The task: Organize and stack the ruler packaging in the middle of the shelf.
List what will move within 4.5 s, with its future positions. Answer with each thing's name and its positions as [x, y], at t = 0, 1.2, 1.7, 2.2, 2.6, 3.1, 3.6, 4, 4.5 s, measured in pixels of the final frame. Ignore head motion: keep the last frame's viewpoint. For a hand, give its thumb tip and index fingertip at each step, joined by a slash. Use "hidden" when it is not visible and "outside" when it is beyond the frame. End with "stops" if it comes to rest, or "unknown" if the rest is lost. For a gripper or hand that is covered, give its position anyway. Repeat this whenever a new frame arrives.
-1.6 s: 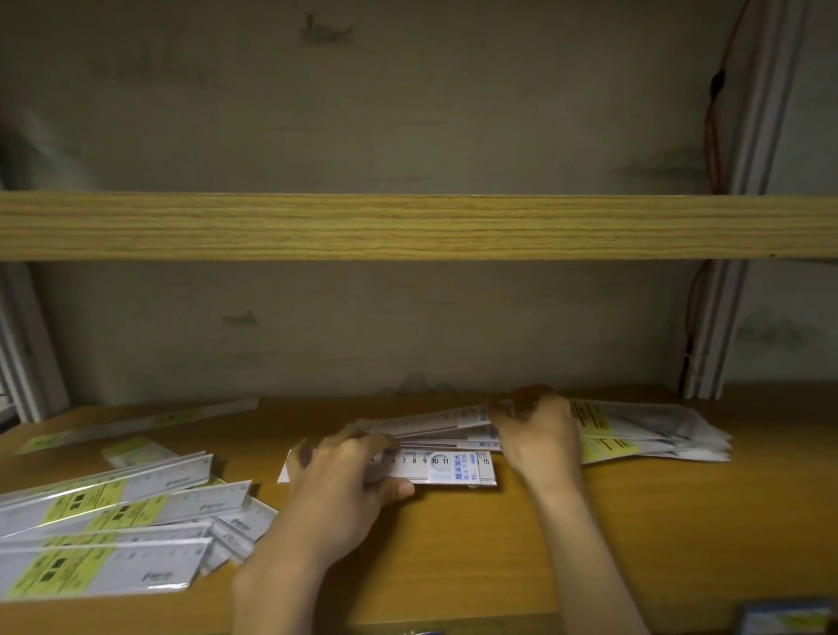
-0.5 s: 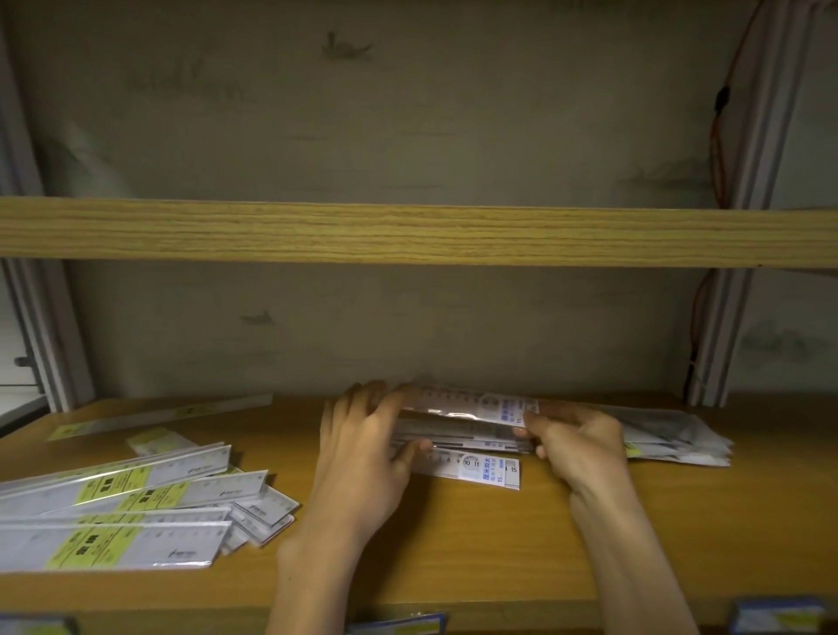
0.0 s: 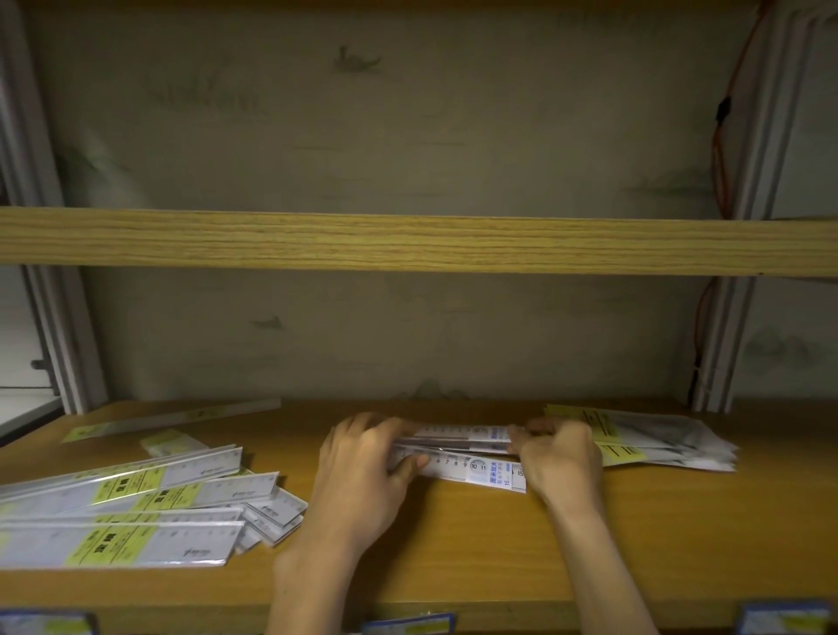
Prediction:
bunch of white ruler packs with blue print: [453, 439] [420, 453] stops
packaged ruler with yellow label: [174, 418] [174, 418] [174, 418] [174, 418] [174, 418] [185, 421] [174, 436] [166, 401] [224, 384]
left hand: [428, 447]/[421, 412] [364, 427]/[372, 436] [131, 469]/[135, 467] [94, 460]/[98, 447] [129, 414]/[141, 401] [142, 425]/[165, 413] [115, 427]/[144, 430] [124, 406]/[146, 403] [156, 415]/[155, 403]
right hand: [509, 425]/[519, 427] [463, 392]/[454, 391] [288, 411]/[272, 419] [232, 395]/[216, 398] [212, 363]/[202, 376] [219, 379]/[210, 386] [205, 377]/[197, 390] [222, 364]/[233, 381] [296, 378]/[287, 379]

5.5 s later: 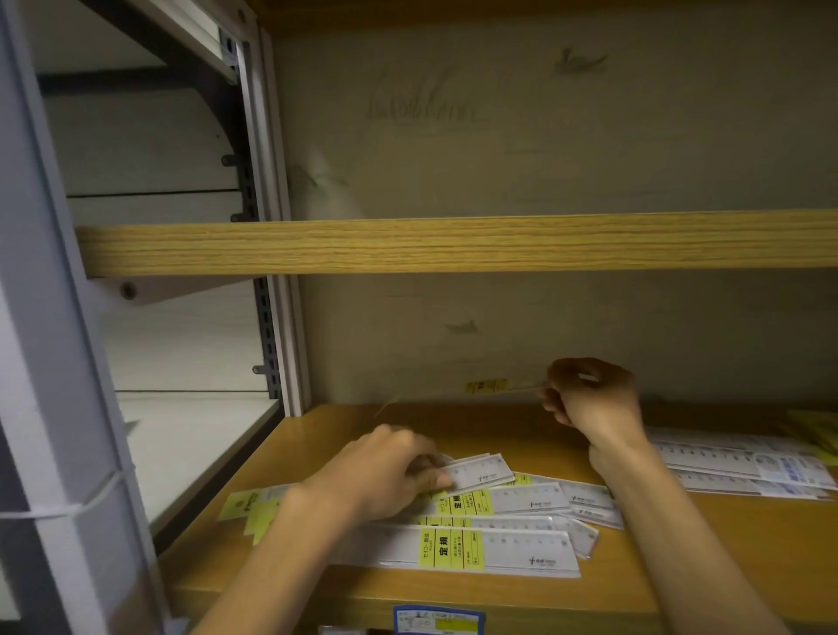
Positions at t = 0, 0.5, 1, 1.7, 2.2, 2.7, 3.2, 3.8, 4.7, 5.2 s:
packaged ruler with yellow label: [471, 388] [472, 384] [472, 357] [446, 412] [449, 413] [427, 431] [429, 430] [429, 430] hidden hidden
packaged ruler with yellow label: [393, 484] [398, 472] [405, 416] [358, 401] [330, 398] [342, 399] [380, 400] [420, 391] [429, 430] [421, 432]
left hand: [450, 476]/[446, 463] [454, 474]/[455, 452] [443, 442]/[459, 421] [394, 411]/[401, 385] [368, 401]/[379, 374] [379, 408]/[390, 379] [411, 424]/[424, 397] [375, 411]/[381, 395] [417, 428]/[420, 415] [462, 482]/[455, 468]
right hand: [554, 371]/[549, 372] [556, 368]/[554, 369] [550, 341]/[547, 339] [516, 386]/[527, 379] [515, 392]/[534, 392] [495, 407]/[514, 415] [472, 386]/[473, 381] [506, 379]/[515, 380] [510, 402]/[509, 406] [520, 363]/[518, 374]

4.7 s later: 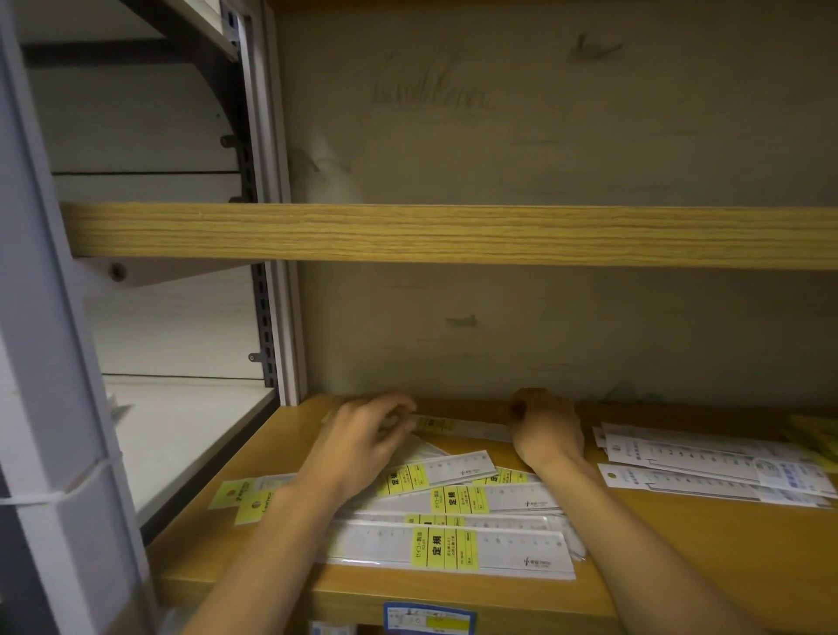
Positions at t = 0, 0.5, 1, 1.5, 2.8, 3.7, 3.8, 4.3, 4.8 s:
packaged ruler with yellow label: [389, 481] [383, 487] [373, 501] [393, 471] [436, 405] [452, 354] [444, 357] [442, 358] [422, 405]
packaged ruler with yellow label: hidden hidden hidden hidden [336, 494] [393, 439] [392, 437] [384, 427] [382, 432]
left hand: [414, 422]/[418, 409] [458, 478]/[451, 463] [464, 510]/[455, 468] [474, 467]/[469, 449] [423, 494]/[428, 461] [440, 450]/[467, 425] [441, 458]/[470, 431] [434, 447]/[456, 433] [431, 454]/[456, 439]
right hand: [509, 398]/[508, 402] [521, 359]/[518, 370] [540, 374]/[543, 394] [513, 406]/[511, 405] [517, 395]/[528, 386] [530, 345]/[546, 340] [521, 344]/[535, 338] [523, 355]/[528, 352] [490, 383]/[498, 383]

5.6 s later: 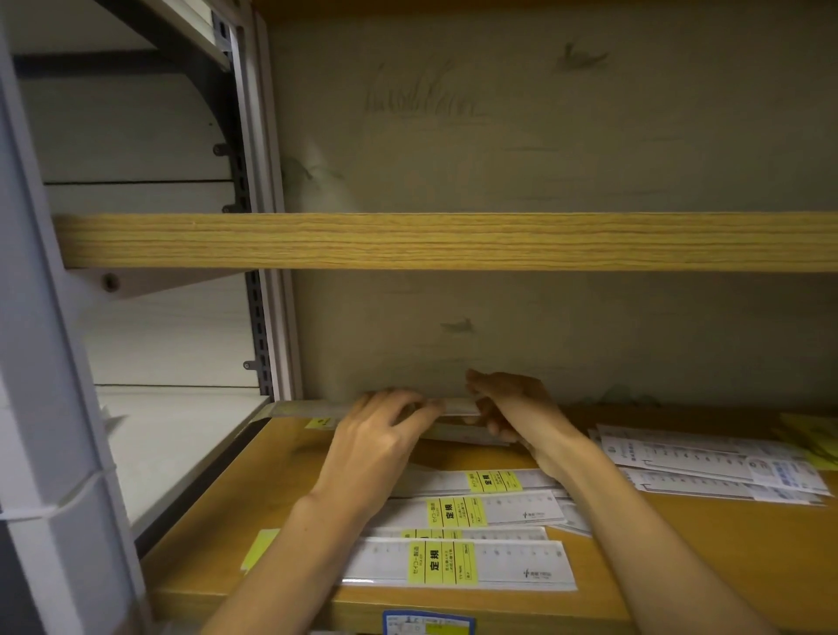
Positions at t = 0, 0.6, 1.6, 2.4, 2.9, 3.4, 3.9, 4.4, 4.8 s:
packaged ruler with yellow label: [371, 408] [421, 375] [412, 436] stops
packaged ruler with yellow label: [439, 512] [439, 512] [439, 512] [412, 508] [446, 435] [467, 406] [449, 410] [441, 422] [458, 405]
packaged ruler with yellow label: [422, 562] [422, 562] [422, 562] [422, 562] [422, 562] [422, 562] [422, 562] [399, 551] [401, 508]
left hand: [411, 436]/[435, 407] [409, 435]/[418, 423] [430, 435]/[429, 425] [435, 486]/[445, 480] [407, 434]/[428, 416] [414, 442]/[421, 435] [488, 570]/[482, 529] [485, 559]/[482, 532] [453, 519]/[479, 487]
right hand: [467, 374]/[465, 395] [500, 380]/[500, 380] [492, 355]/[487, 367] [553, 384]/[551, 389] [551, 392]/[554, 409] [553, 403]/[546, 398] [540, 401]/[533, 394] [535, 403]/[529, 397] [552, 398]/[560, 386]

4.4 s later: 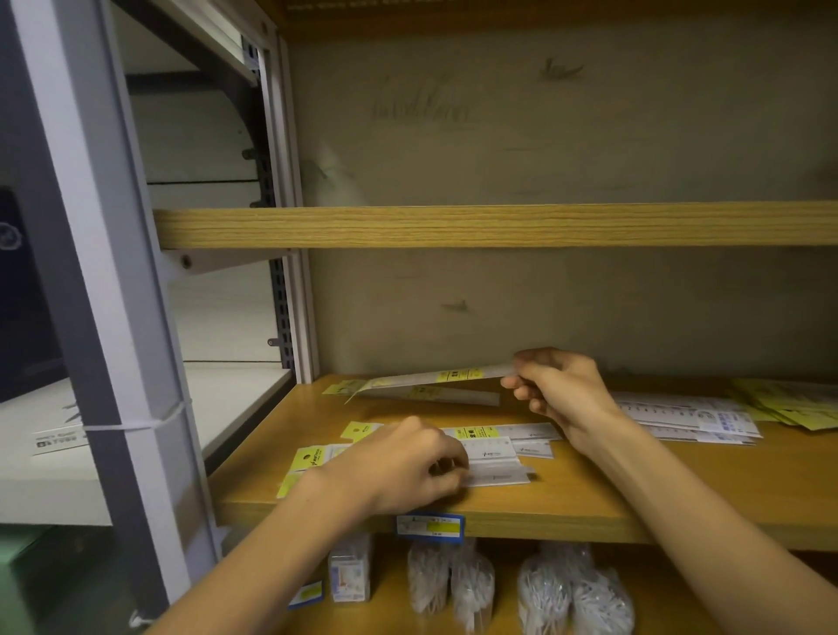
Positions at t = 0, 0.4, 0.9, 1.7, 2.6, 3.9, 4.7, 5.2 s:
packaged ruler with yellow label: [439, 377] [453, 366] [434, 377] [419, 382] [421, 386] [432, 388] hidden hidden
packaged ruler with yellow label: [406, 474] [407, 442] [403, 427] [399, 404] [398, 398] [427, 371] [418, 386] [420, 391]
left hand: [472, 474]/[471, 461] [448, 448]/[469, 424] [412, 467]/[438, 429] [409, 430]/[434, 406] [414, 412]/[435, 400] [435, 388]/[449, 373] [404, 407]/[413, 409] [425, 418]/[427, 418]
right hand: [515, 362]/[511, 357] [530, 359]/[538, 350] [496, 372]/[503, 370] [478, 369]/[488, 364] [474, 371]/[500, 378] [503, 373]/[501, 374] [485, 377]/[490, 384] [484, 371]/[509, 379]

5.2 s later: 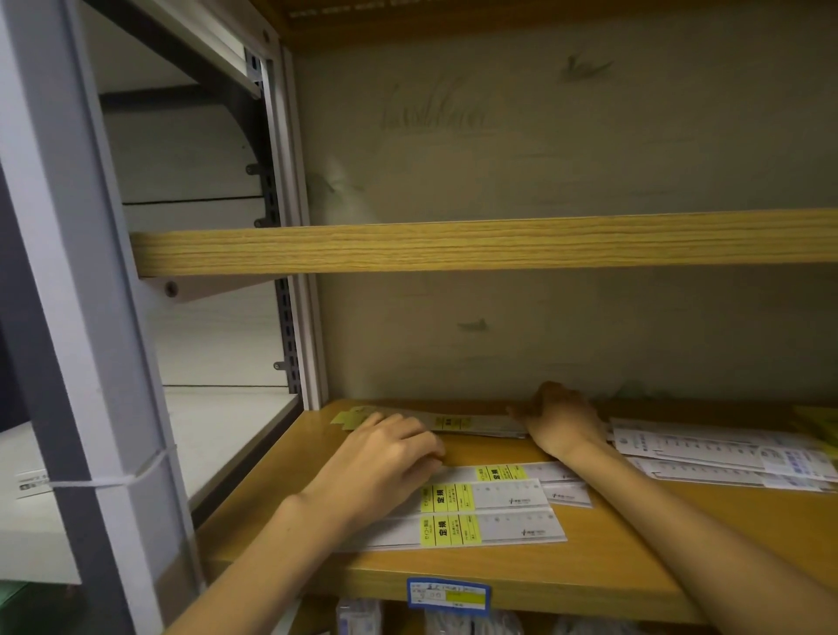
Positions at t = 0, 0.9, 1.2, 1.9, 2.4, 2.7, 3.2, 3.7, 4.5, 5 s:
packaged ruler with yellow label: [428, 498] [417, 490] [418, 453] [464, 405] [464, 400] [464, 400] [472, 380] [449, 362] [435, 405] [433, 420]
packaged ruler with yellow label: [431, 530] [431, 530] [431, 530] [431, 530] [431, 530] [433, 527] [446, 494] [433, 447] [415, 444] [410, 443]
left hand: [442, 459]/[444, 458] [470, 492]/[482, 470] [455, 442]/[477, 435] [483, 446]/[485, 427] [482, 538]/[480, 490] [483, 538]/[481, 503] [481, 497]/[491, 482] [505, 489]/[479, 440] [487, 474]/[464, 429] [482, 469]/[460, 430]
right hand: [507, 399]/[535, 408] [535, 404]/[550, 418] [522, 402]/[526, 406] [536, 403]/[543, 384] [531, 403]/[537, 384] [530, 404]/[537, 384] [532, 386]/[548, 374] [502, 363]/[524, 352] [488, 387]/[508, 375] [491, 397]/[508, 400]

